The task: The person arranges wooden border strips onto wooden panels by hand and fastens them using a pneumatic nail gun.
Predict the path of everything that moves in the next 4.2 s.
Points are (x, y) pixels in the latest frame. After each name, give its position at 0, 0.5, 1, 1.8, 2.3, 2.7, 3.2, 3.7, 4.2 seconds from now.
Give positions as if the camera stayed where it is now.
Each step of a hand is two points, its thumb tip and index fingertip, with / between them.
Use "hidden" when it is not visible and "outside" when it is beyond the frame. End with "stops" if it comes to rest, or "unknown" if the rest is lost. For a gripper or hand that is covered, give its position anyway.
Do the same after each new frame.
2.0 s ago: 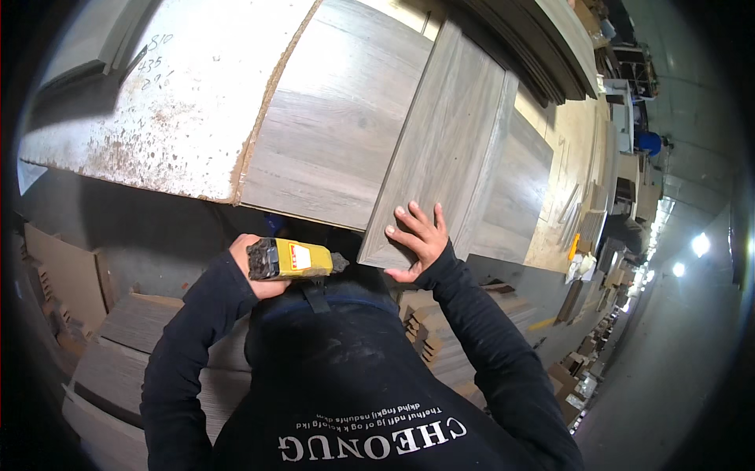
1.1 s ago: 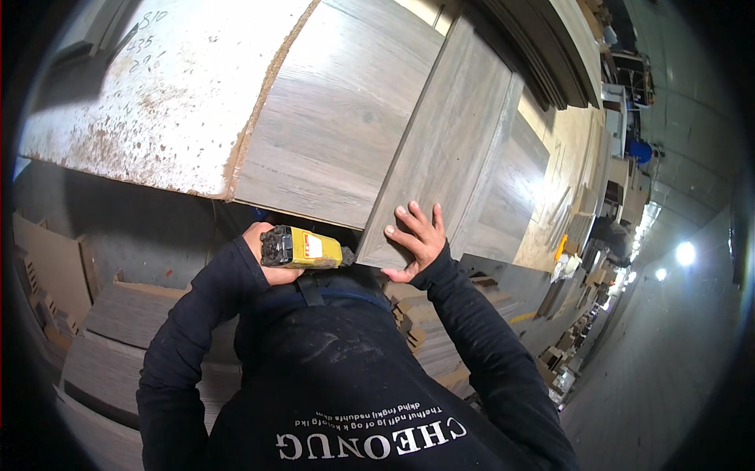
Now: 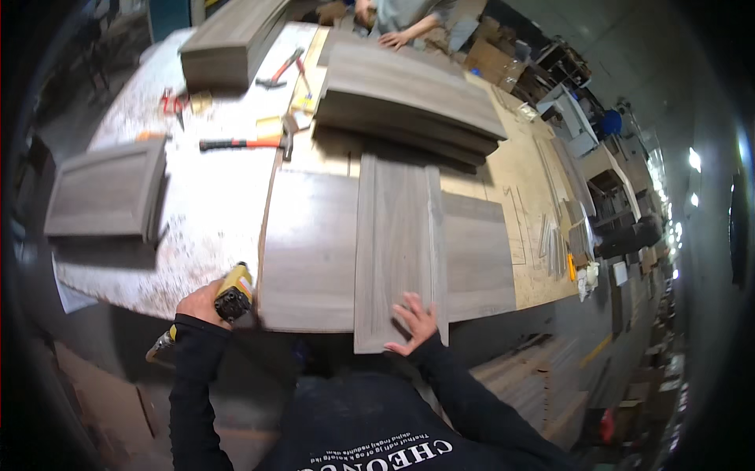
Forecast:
yellow pneumatic nail gun: (232, 297) (188, 272) stops
long gray wooden panel with border: (400, 250) (388, 247) (399, 236) (373, 229) (374, 232) (374, 233) (374, 229) (371, 232) (376, 236)
left hand: (235, 312)/(227, 291) (322, 339)/(311, 312) (303, 330)/(292, 295) (245, 301)/(233, 280) (240, 292)/(232, 287) (240, 292)/(232, 288) (240, 281)/(229, 271) (243, 278)/(228, 277) (280, 287)/(253, 276)
right hand: (388, 344)/(398, 306) (405, 335)/(414, 331) (397, 293)/(402, 284) (454, 271)/(461, 252) (459, 272)/(466, 264) (461, 271)/(466, 266) (458, 273)/(461, 272) (447, 279)/(462, 271) (456, 284)/(473, 274)

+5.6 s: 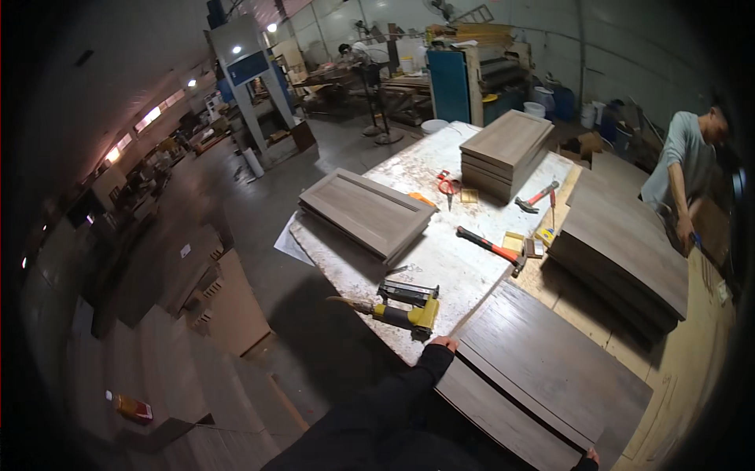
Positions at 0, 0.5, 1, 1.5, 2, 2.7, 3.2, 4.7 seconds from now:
yellow pneumatic nail gun: (407, 309) (407, 309) (412, 311) (433, 309) (471, 302) (487, 296) (481, 298) (434, 333)
long gray wooden panel with border: (539, 367) (530, 352) (551, 362) stops
left hand: (460, 343)/(455, 347) (430, 338)/(425, 339) (414, 331)/(423, 307) (433, 334)/(425, 317) (439, 327)/(438, 297) (440, 326)/(437, 296) (423, 327)/(423, 295) (422, 337)/(432, 325)
right hand: (590, 422)/(590, 424) (601, 427)/(599, 433) (550, 379)/(562, 381) (434, 348)/(420, 357) (479, 312)/(475, 315) (511, 324)/(504, 326) (511, 327)/(503, 328) (467, 370)/(478, 348)

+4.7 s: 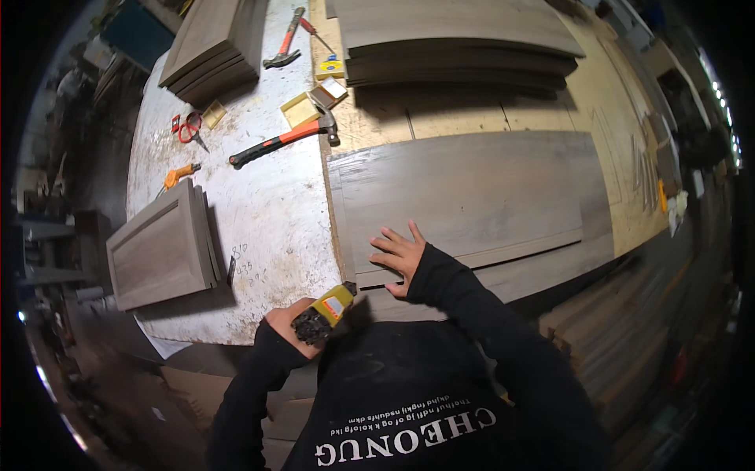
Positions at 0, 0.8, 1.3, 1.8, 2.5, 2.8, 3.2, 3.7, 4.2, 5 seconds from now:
yellow pneumatic nail gun: (327, 312) (336, 309) (344, 309) (332, 290) (316, 254) (315, 246) (314, 238) (309, 199) (315, 191) (313, 174)
left hand: (324, 333)/(316, 310) (330, 329)/(326, 310) (339, 329)/(332, 307) (329, 309)/(323, 293) (318, 272)/(309, 260) (318, 264)/(308, 253) (315, 257)/(308, 242) (311, 218)/(304, 204) (319, 208)/(312, 201) (319, 190)/(314, 174)

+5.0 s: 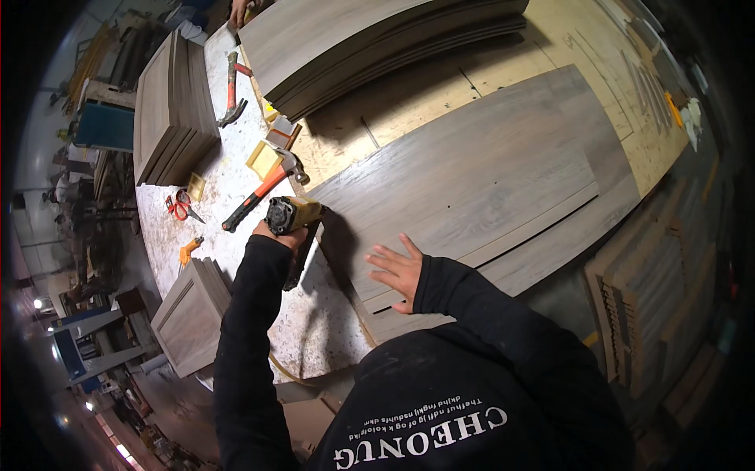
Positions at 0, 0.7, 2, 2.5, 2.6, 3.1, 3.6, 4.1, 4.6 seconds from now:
yellow pneumatic nail gun: (295, 218) (312, 304) (528, 248) (657, 262) (660, 263) (643, 270) (594, 241) (527, 301) (520, 328)
long gray wooden panel with border: (460, 204) (460, 204) (460, 204) (460, 204) (460, 204) (460, 204) (460, 204) (482, 181) (477, 186)
left hand: (304, 232)/(297, 216) (322, 314)/(311, 305) (473, 293)/(463, 255) (625, 266)/(632, 251) (629, 253)/(627, 252) (605, 255)/(605, 249) (570, 290)/(579, 251) (535, 326)/(524, 306) (529, 344)/(514, 323)

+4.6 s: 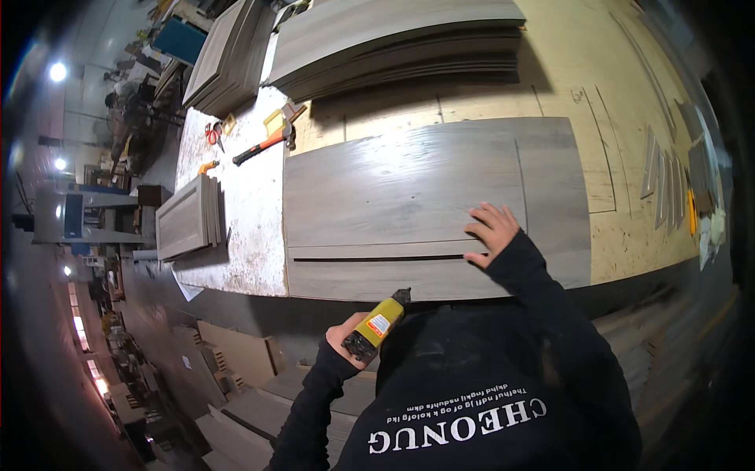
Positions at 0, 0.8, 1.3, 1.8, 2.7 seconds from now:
yellow pneumatic nail gun: (377, 326) (316, 275) (315, 275) (334, 276) (363, 268)
left hand: (379, 345)/(374, 319) (321, 288)/(316, 278) (318, 289)/(313, 280) (335, 294)/(330, 275) (365, 284)/(358, 273)
right hand: (472, 255)/(473, 229) (533, 245)/(537, 242) (532, 245)/(535, 247) (527, 245)/(530, 247) (506, 246)/(510, 240)

